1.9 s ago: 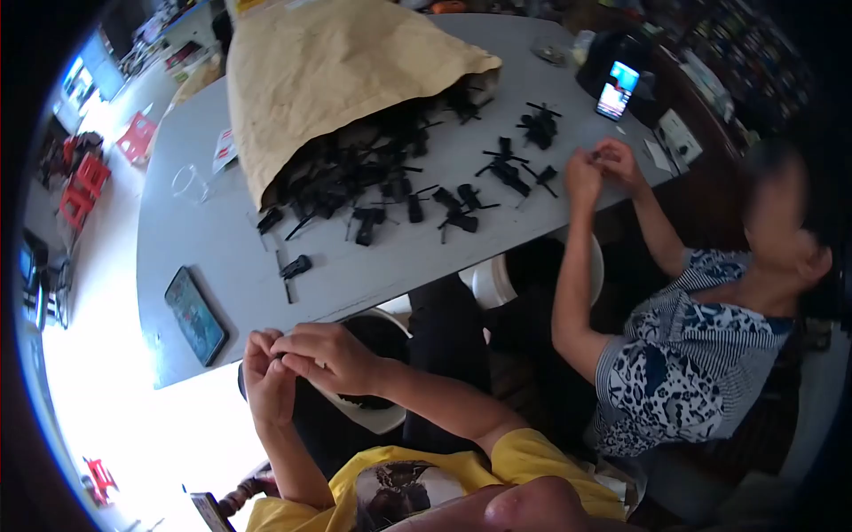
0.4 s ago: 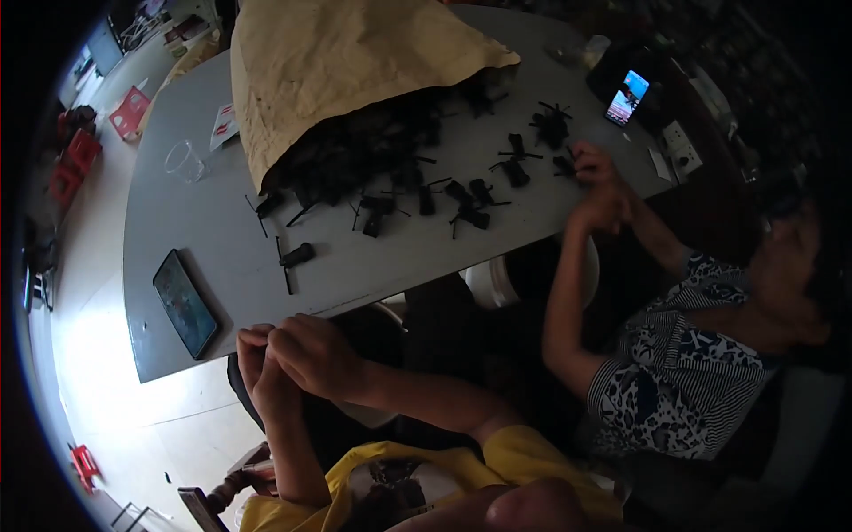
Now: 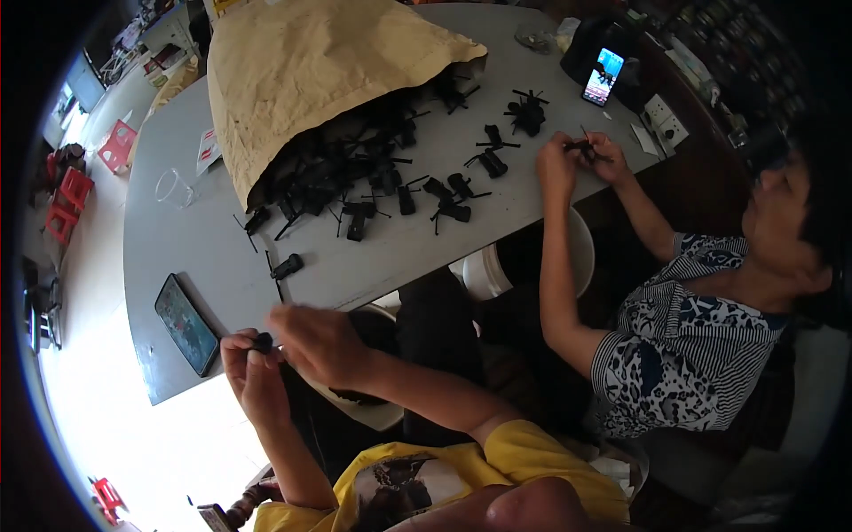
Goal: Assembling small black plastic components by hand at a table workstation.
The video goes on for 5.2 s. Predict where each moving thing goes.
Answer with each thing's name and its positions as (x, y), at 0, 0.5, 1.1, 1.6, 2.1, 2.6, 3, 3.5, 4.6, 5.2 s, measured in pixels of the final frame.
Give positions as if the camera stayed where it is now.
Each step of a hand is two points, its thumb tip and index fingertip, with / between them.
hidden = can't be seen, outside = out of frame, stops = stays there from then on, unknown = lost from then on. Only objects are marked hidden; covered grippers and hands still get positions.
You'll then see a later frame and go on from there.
black plastic part with stems: (262, 343) (276, 371) hidden hidden hidden hidden hidden hidden hidden hidden
black plastic part with stems: (286, 267) (291, 286) (275, 353) (289, 363) (293, 345) (291, 354) (281, 354) (277, 352) hidden hidden
black plastic part with stems: (357, 227) (357, 227) (357, 227) (357, 227) (357, 227) (357, 227) (357, 227) (351, 230) (302, 348) (295, 363)
left hand: (253, 351)/(243, 344) (256, 348)/(264, 358) (277, 350)/(268, 332) (265, 344)/(279, 339) (299, 350)/(271, 327) (267, 362)/(268, 357) (268, 350)/(269, 353) (257, 347)/(266, 339) (294, 360)/(287, 351) (315, 361)/(303, 358)
right hand: (279, 354)/(271, 332) (298, 304)/(288, 284) (285, 321)/(283, 309) (281, 344)/(293, 339) (283, 350)/(301, 343) (286, 340)/(285, 340) (284, 358)/(269, 341) (333, 275)/(324, 243) (307, 337)/(303, 332) (301, 356)/(299, 350)

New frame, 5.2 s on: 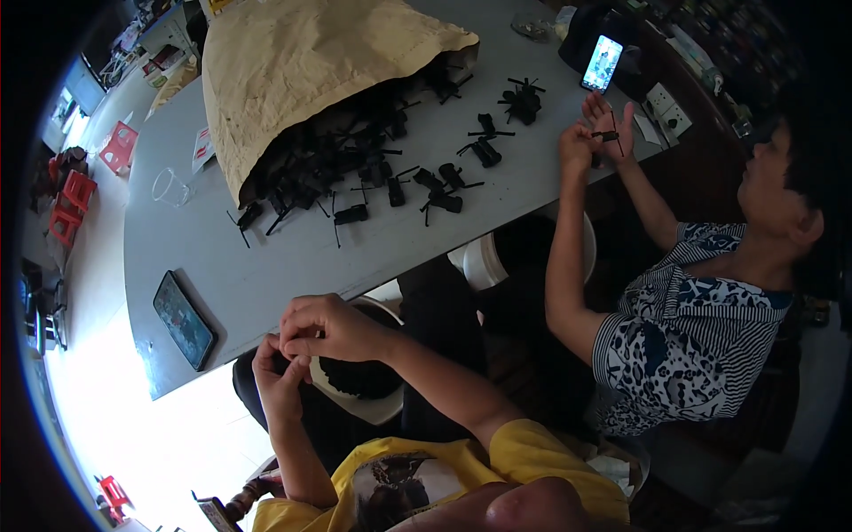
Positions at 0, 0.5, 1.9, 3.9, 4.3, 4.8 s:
black plastic part with stems: (350, 214) (350, 214) (350, 214) (286, 349) (285, 355) (288, 348)
left hand: (304, 354)/(293, 351) (273, 343)/(272, 341) (284, 348)/(269, 338) (278, 355)/(278, 351) (283, 361)/(277, 353) (282, 347)/(278, 347)
right hand: (289, 350)/(288, 344) (278, 346)/(278, 340) (279, 337)/(283, 329) (286, 332)/(293, 326) (282, 338)/(290, 336) (280, 348)/(285, 342)

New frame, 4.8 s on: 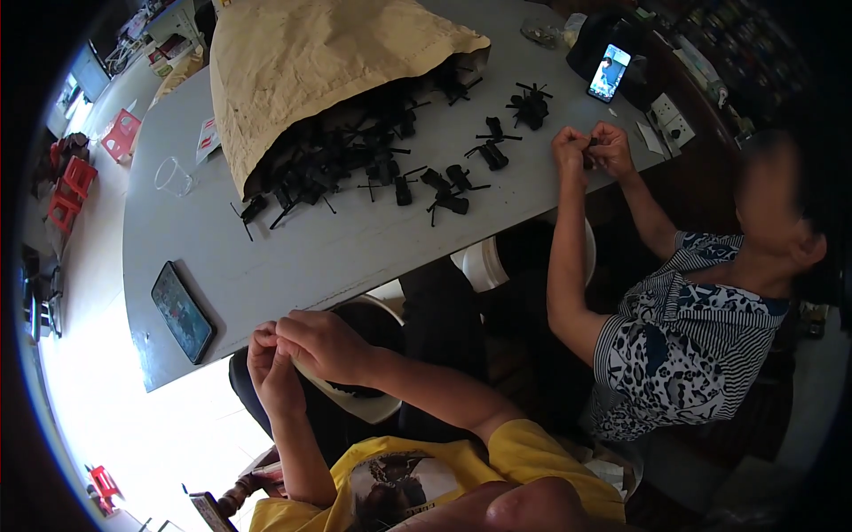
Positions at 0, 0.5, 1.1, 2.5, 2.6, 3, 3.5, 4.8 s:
black plastic part with stems: (402, 190) (402, 190) (402, 190) (300, 269) (281, 327) (280, 340) (293, 353) (282, 337)
left hand: (283, 343)/(279, 342) (311, 368)/(289, 323) (279, 346)/(276, 335) (270, 341)/(266, 330) (269, 343)/(268, 336) (270, 341)/(267, 337) (297, 363)/(284, 355) (296, 348)/(280, 333)
right hand: (282, 344)/(287, 337) (293, 305)/(299, 326) (287, 327)/(295, 316) (314, 269)/(309, 262) (300, 313)/(292, 310) (291, 335)/(289, 328) (279, 338)/(295, 335) (284, 333)/(295, 319)

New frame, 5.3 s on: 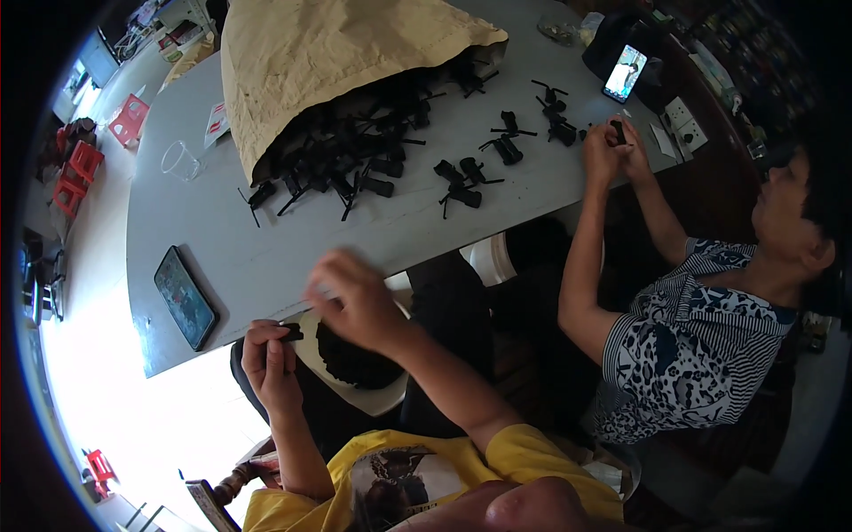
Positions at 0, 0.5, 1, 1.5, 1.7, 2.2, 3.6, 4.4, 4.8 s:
black plastic part with stems: (449, 173) (400, 186) (345, 247) (284, 326) (286, 334) (293, 340) (285, 348) (295, 361) hidden
black plastic part with stems: (466, 196) (410, 207) (380, 214) (388, 222) (388, 222) (388, 222) (388, 222) (388, 222) (369, 220)
black plastic part with stems: (471, 170) (414, 183) (394, 187) (398, 195) stops
left hand: (268, 339)/(277, 331) (276, 343)/(288, 354) (292, 340)/(296, 343) (284, 328)/(278, 302) (297, 329)/(289, 312) (301, 334)/(304, 327) (286, 343)/(279, 337) (288, 336)/(288, 336) (321, 338)/(319, 329)
right hand: (318, 288)/(326, 278) (397, 228)/(397, 204) (398, 209)/(390, 185) (302, 317)/(293, 314) (288, 323)/(284, 303) (292, 310)/(289, 304) (299, 338)/(291, 335) (308, 319)/(307, 308) (380, 236)/(385, 222)

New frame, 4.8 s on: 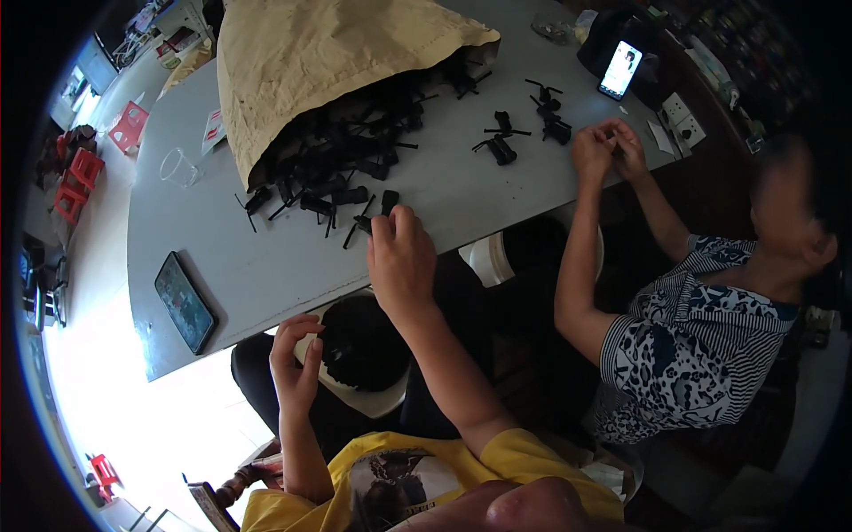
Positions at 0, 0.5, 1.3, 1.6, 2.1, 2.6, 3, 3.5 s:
black plastic part with stems: (365, 223) (349, 210) (285, 316) (282, 331) (282, 331) (282, 332) (298, 329) (293, 346)
left hand: (318, 340)/(316, 332) (314, 340)/(316, 335) (286, 329)/(282, 303) (290, 335)/(283, 308) (282, 332)/(292, 325) (278, 332)/(274, 321) (288, 331)/(268, 312) (276, 358)/(279, 343)
right hand: (376, 239)/(381, 225) (359, 215)/(357, 204) (302, 295)/(301, 296) (288, 319)/(296, 318) (289, 323)/(293, 312) (282, 343)/(294, 325) (295, 314)/(309, 316) (295, 339)/(288, 333)

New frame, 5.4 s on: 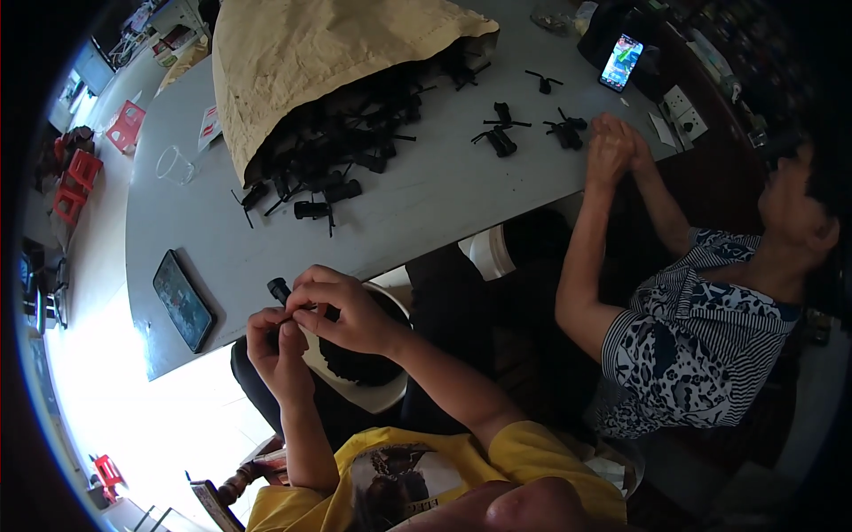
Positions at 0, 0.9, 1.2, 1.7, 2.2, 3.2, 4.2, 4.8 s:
black plastic part with stems: (282, 293) (289, 340) (283, 335) (292, 330) (300, 325) (285, 346) hidden hidden
black plastic part with stems: (311, 210) (311, 210) (311, 210) (311, 210) (311, 210) (311, 210) (320, 215) (309, 246)
left hand: (289, 321)/(284, 312) (310, 338)/(295, 329) (293, 330)/(290, 325) (291, 332)/(287, 338) (312, 342)/(289, 311) (293, 341)/(290, 329) (287, 346)/(296, 359) (287, 335)/(289, 322)
right hand: (299, 315)/(295, 307) (297, 334)/(303, 326) (291, 330)/(303, 326) (290, 337)/(303, 334) (301, 296)/(306, 307) (287, 330)/(296, 323) (318, 238)/(307, 211) (328, 248)/(319, 233)

